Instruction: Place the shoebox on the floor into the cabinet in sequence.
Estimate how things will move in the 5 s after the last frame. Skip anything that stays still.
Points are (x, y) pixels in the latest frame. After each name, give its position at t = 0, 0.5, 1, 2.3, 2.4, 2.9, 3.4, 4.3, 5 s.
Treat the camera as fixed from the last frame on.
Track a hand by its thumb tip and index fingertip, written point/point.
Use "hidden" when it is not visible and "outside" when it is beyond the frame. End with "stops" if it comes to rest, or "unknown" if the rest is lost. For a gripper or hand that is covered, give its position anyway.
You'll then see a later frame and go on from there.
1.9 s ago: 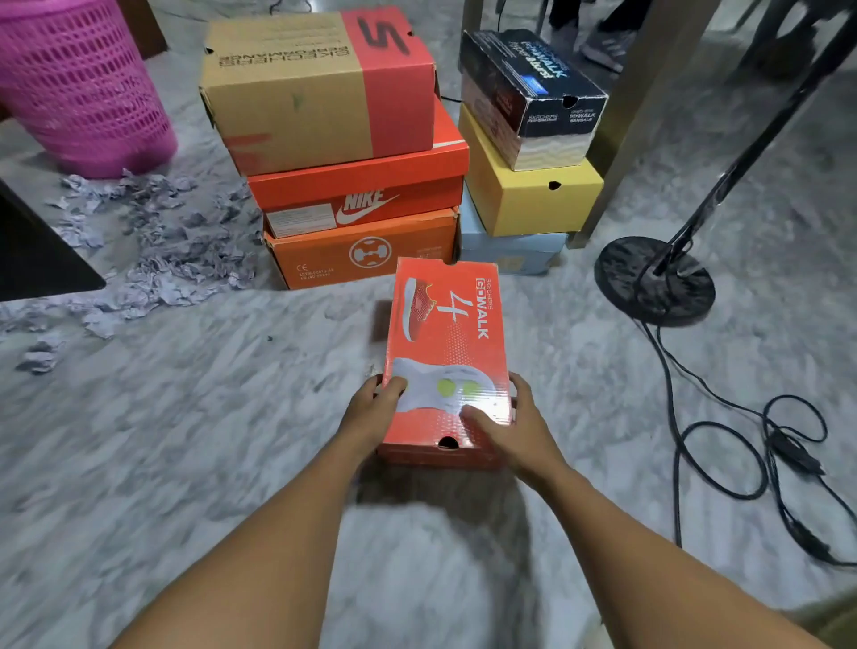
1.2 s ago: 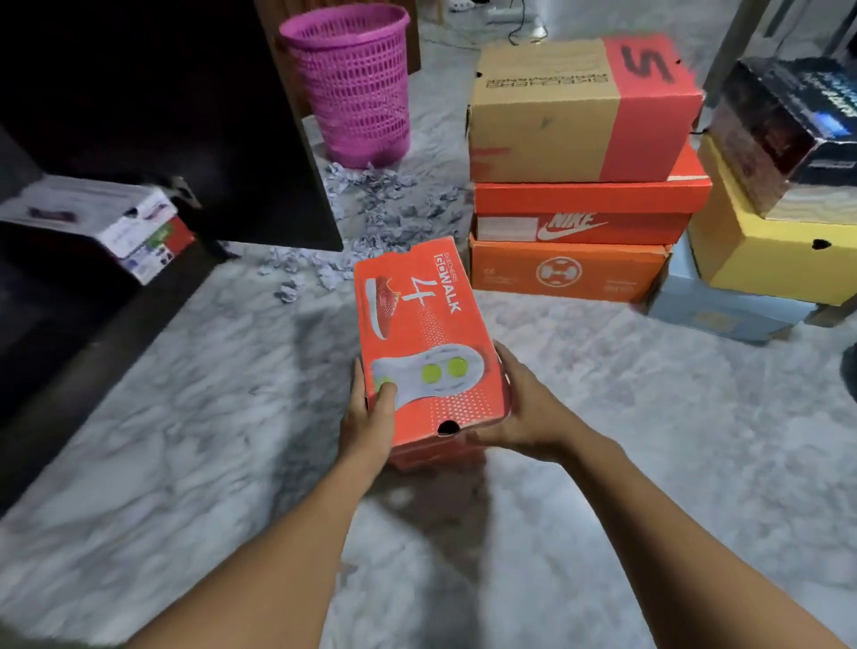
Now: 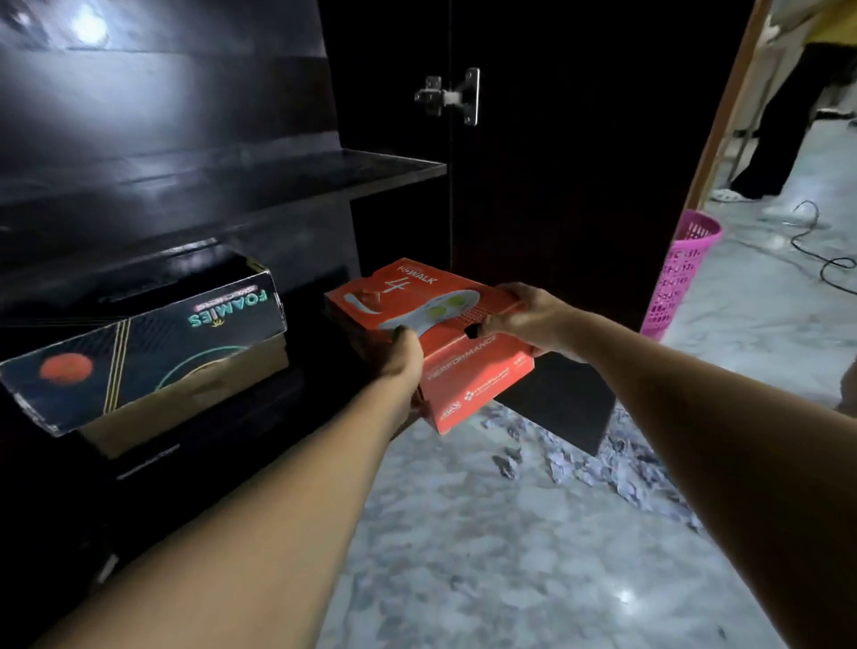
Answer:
red GoWalk 4 shoebox: (431, 335) (415, 316) (392, 297) (392, 309) stops
tan and red Skechers shoebox: outside outside outside outside outside outside outside outside (834, 585)
orange Dr. Osha shoebox: (838, 578) (838, 578) (838, 578) (838, 578) (838, 578) (838, 578) outside outside outside
left hand: (402, 328)/(389, 340) (425, 333)/(391, 325) (389, 310)/(369, 311) (603, 335)/(606, 343) (686, 360)/(690, 374) outside/(850, 509) (821, 547)/(782, 525) (756, 570)/(740, 559) outside
right hand: (474, 331)/(488, 290) (465, 317)/(487, 296) (415, 327)/(437, 307) (637, 356)/(637, 342) (722, 383)/(722, 367) outside outside outside outside

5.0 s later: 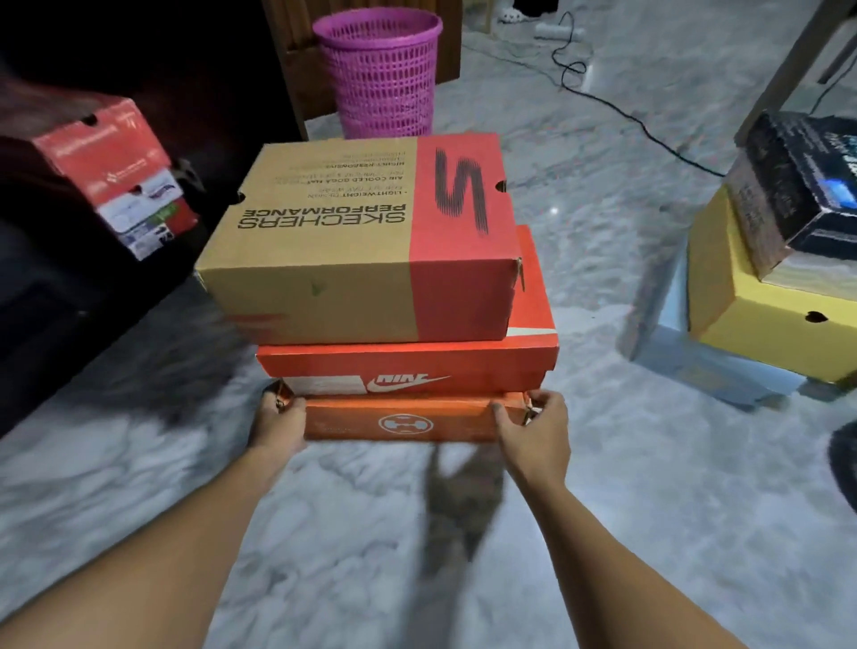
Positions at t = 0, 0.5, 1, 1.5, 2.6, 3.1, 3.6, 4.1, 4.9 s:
tan and red Skechers shoebox: (368, 238) (270, 233) (225, 237) (205, 233) outside outside outside outside outside
red Nike shoebox: (408, 359) (326, 351) (279, 364) stops
orange Dr. Osha shoebox: (408, 420) (324, 412) (294, 401) stops
left hand: (301, 396)/(293, 389) (232, 391)/(226, 385) (122, 289)/(114, 290) (112, 238)/(120, 251) outside unknown
right hand: (495, 399)/(526, 392) (431, 387)/(450, 374) (371, 254)/(415, 225) (310, 232)/(376, 191) outside outside outside outside outside

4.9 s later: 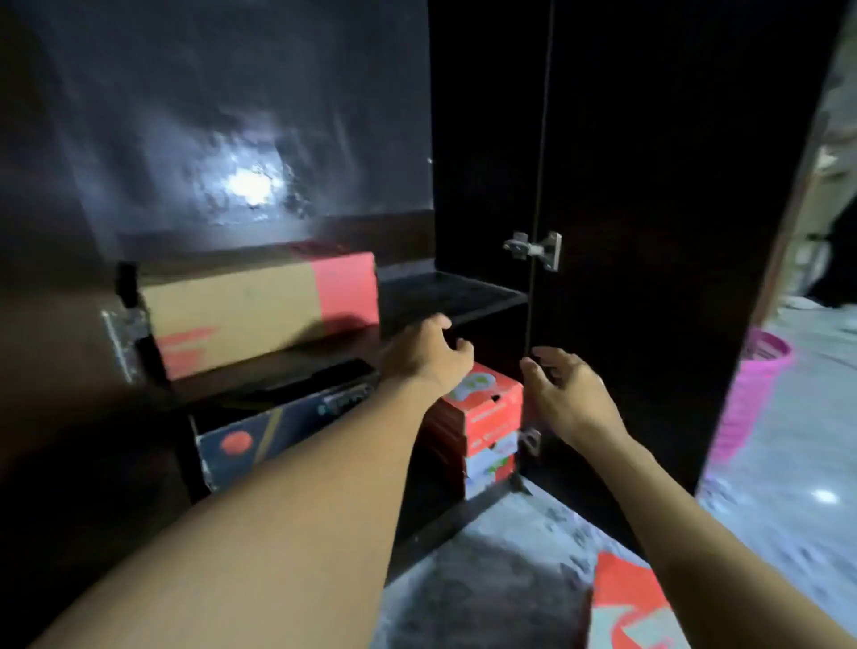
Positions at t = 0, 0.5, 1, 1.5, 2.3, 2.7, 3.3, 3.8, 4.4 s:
red Nike shoebox: (636, 609) (636, 609) outside outside (695, 545) (573, 357) (354, 221) (284, 220) (263, 214)
left hand: (463, 338)/(450, 323) (702, 635)/(684, 602) outside outside (568, 550)/(517, 530) (466, 344)/(373, 343) (241, 192)/(150, 217) (275, 241)/(198, 168) (257, 251)/(191, 177)
right hand: (525, 358)/(533, 348) outside outside outside outside (709, 410)/(800, 357) (436, 230)/(488, 194) (346, 230)/(397, 190) (328, 233)/(354, 206)

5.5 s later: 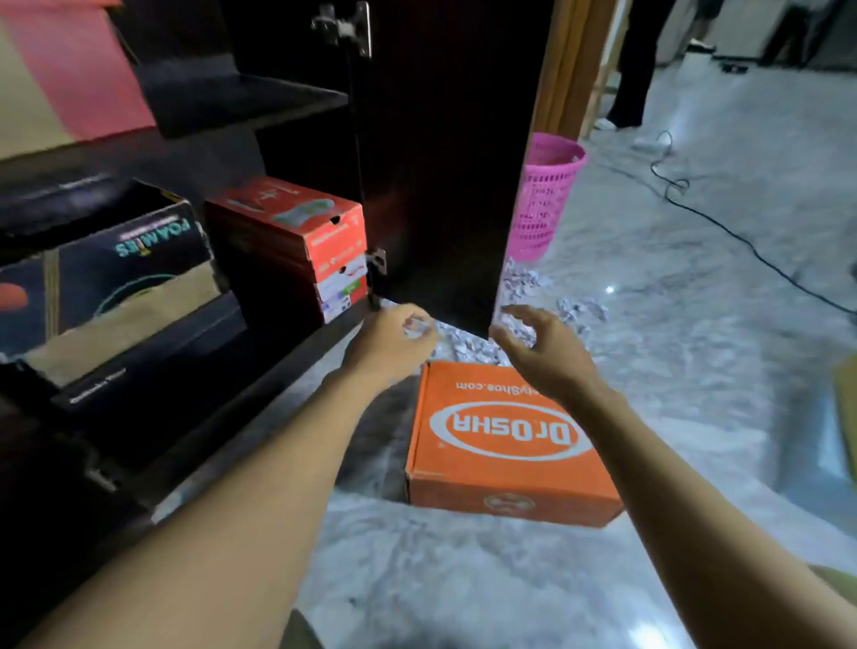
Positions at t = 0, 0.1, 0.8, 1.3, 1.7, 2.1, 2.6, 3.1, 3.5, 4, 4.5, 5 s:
orange Dr. Osha shoebox: (509, 444) (509, 444) (533, 459) (527, 473) (511, 473) (483, 423) (493, 169) outside outside outside outside outside
left hand: (436, 332)/(436, 330) (458, 365)/(453, 362) (449, 461)/(406, 443) (416, 474)/(406, 473) (388, 473)/(392, 471) (342, 429)/(351, 433) (208, 153)/(235, 166) outside unknown
right hand: (492, 327)/(503, 309) (519, 365)/(530, 347) (571, 476)/(604, 449) (574, 508)/(607, 485) (560, 493)/(593, 461) (532, 419)/(571, 378) (535, 201)/(596, 157) outside outside outside outside outside

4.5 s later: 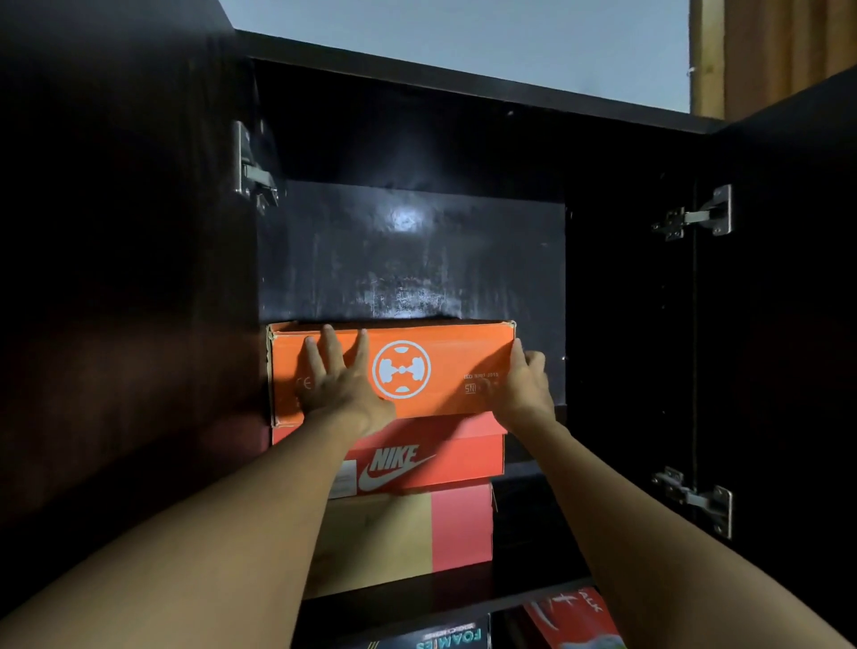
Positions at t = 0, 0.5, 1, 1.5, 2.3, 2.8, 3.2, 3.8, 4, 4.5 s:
left hand: (386, 402)/(361, 323) (393, 396)/(368, 335) (531, 564)/(520, 528) outside unknown
right hand: (485, 380)/(506, 346) (497, 384)/(511, 361) (635, 612)/(646, 567) outside unknown

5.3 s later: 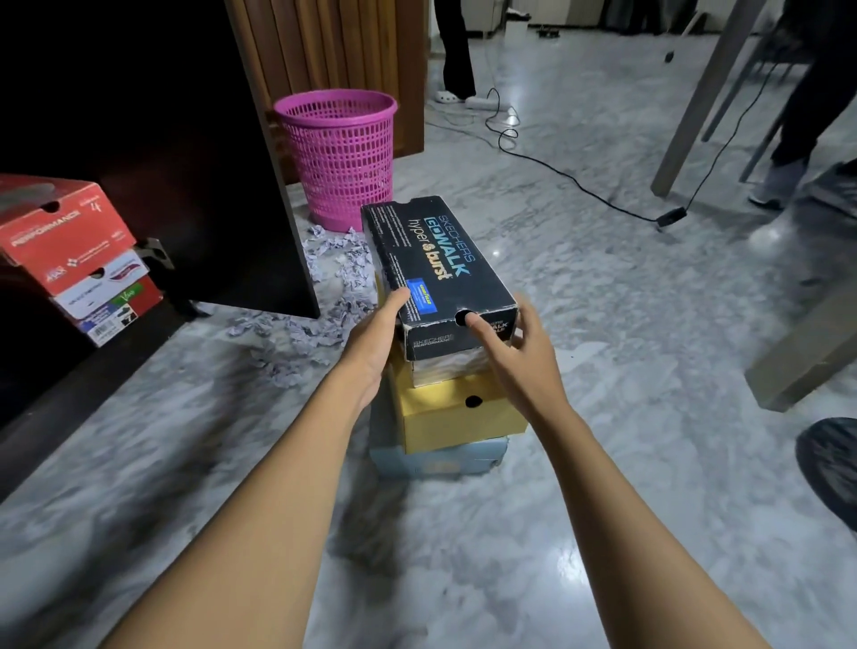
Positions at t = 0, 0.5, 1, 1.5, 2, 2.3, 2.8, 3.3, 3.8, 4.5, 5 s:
black Skechers GoWalk shoebox: (437, 281) (328, 265) outside outside outside outside outside outside outside hidden hidden
yellow Lace Lynelle shoebox: (453, 401) (453, 401) (453, 401) (453, 401) (453, 401) (453, 401) (453, 401) (453, 401) (453, 401) (432, 335) (451, 361)
left hand: (419, 286)/(424, 299) (318, 289)/(314, 292) outside outside outside outside outside outside (141, 138)/(158, 146) (414, 372)/(384, 373) (413, 392)/(400, 399)
right hand: (465, 318)/(485, 298) (390, 305)/(412, 269) (168, 124)/(225, 75) outside outside outside outside outside (205, 139)/(232, 139) (466, 381)/(511, 350) (471, 431)/(515, 382)

